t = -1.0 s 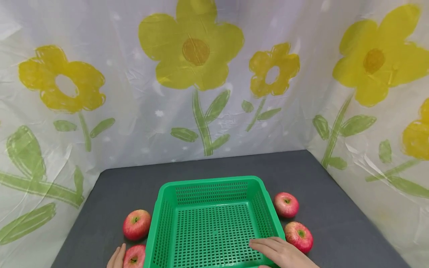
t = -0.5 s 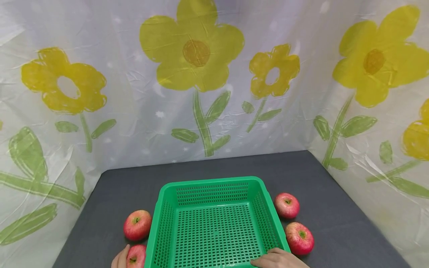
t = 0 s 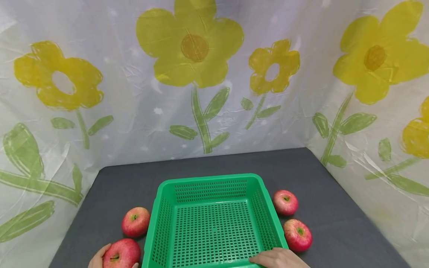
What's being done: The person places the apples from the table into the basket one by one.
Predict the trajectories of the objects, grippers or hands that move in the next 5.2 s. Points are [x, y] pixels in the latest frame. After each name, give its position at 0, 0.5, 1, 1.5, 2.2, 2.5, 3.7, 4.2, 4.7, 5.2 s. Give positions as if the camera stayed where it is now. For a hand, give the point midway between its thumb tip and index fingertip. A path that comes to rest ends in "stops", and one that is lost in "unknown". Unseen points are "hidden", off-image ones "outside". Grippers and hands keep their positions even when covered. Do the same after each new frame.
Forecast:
red apple: [138, 238] [142, 213] [179, 201] [190, 206] [197, 210] [198, 209] [199, 203] stops

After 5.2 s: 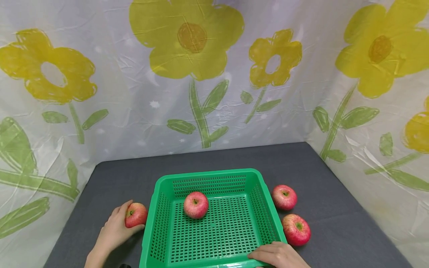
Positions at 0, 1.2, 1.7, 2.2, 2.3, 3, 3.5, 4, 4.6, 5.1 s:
red apple: [135, 216] [180, 180] [210, 186] [224, 193] [225, 194] [227, 201] stops
left hand: [136, 212] [182, 178] [211, 185] [224, 193] [226, 194] [228, 201] [228, 201] [228, 201] [213, 187] [154, 196]

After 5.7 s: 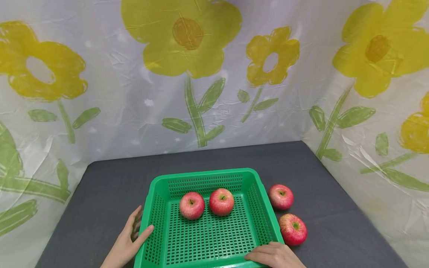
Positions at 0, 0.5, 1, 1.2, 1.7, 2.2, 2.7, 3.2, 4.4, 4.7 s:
red apple: [292, 229] [292, 229] [292, 229] [292, 229] [292, 229] [290, 227] [291, 223] [290, 198] [216, 208] [203, 215]
right hand: [244, 267] [244, 265] [269, 220] [281, 213] [279, 220] [279, 221] [281, 216] [280, 192] [203, 207] [192, 216]

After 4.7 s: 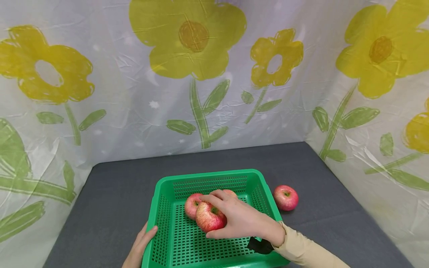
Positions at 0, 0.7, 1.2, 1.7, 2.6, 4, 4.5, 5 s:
red apple: [211, 216] [196, 231] [194, 240] [194, 246] [199, 242] stops
right hand: [199, 217] [184, 233] [183, 242] [185, 249] [187, 234] [280, 191] [279, 193] [276, 194]

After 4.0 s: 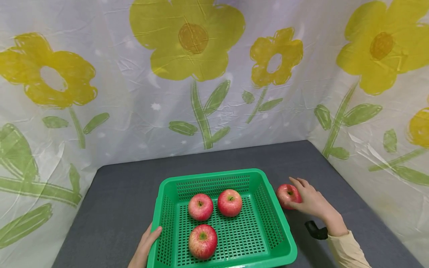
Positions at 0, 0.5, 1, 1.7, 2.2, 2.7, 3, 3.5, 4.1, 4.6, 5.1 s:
red apple: [288, 196] [288, 196] [287, 194] [292, 184] [284, 182] [265, 197] [254, 207] [244, 219] [239, 227] [237, 232] [236, 234]
right hand: [283, 190] [282, 191] [279, 193] [285, 182] [276, 180] [254, 196] [244, 206] [236, 217] [232, 231] [230, 236] [231, 239]

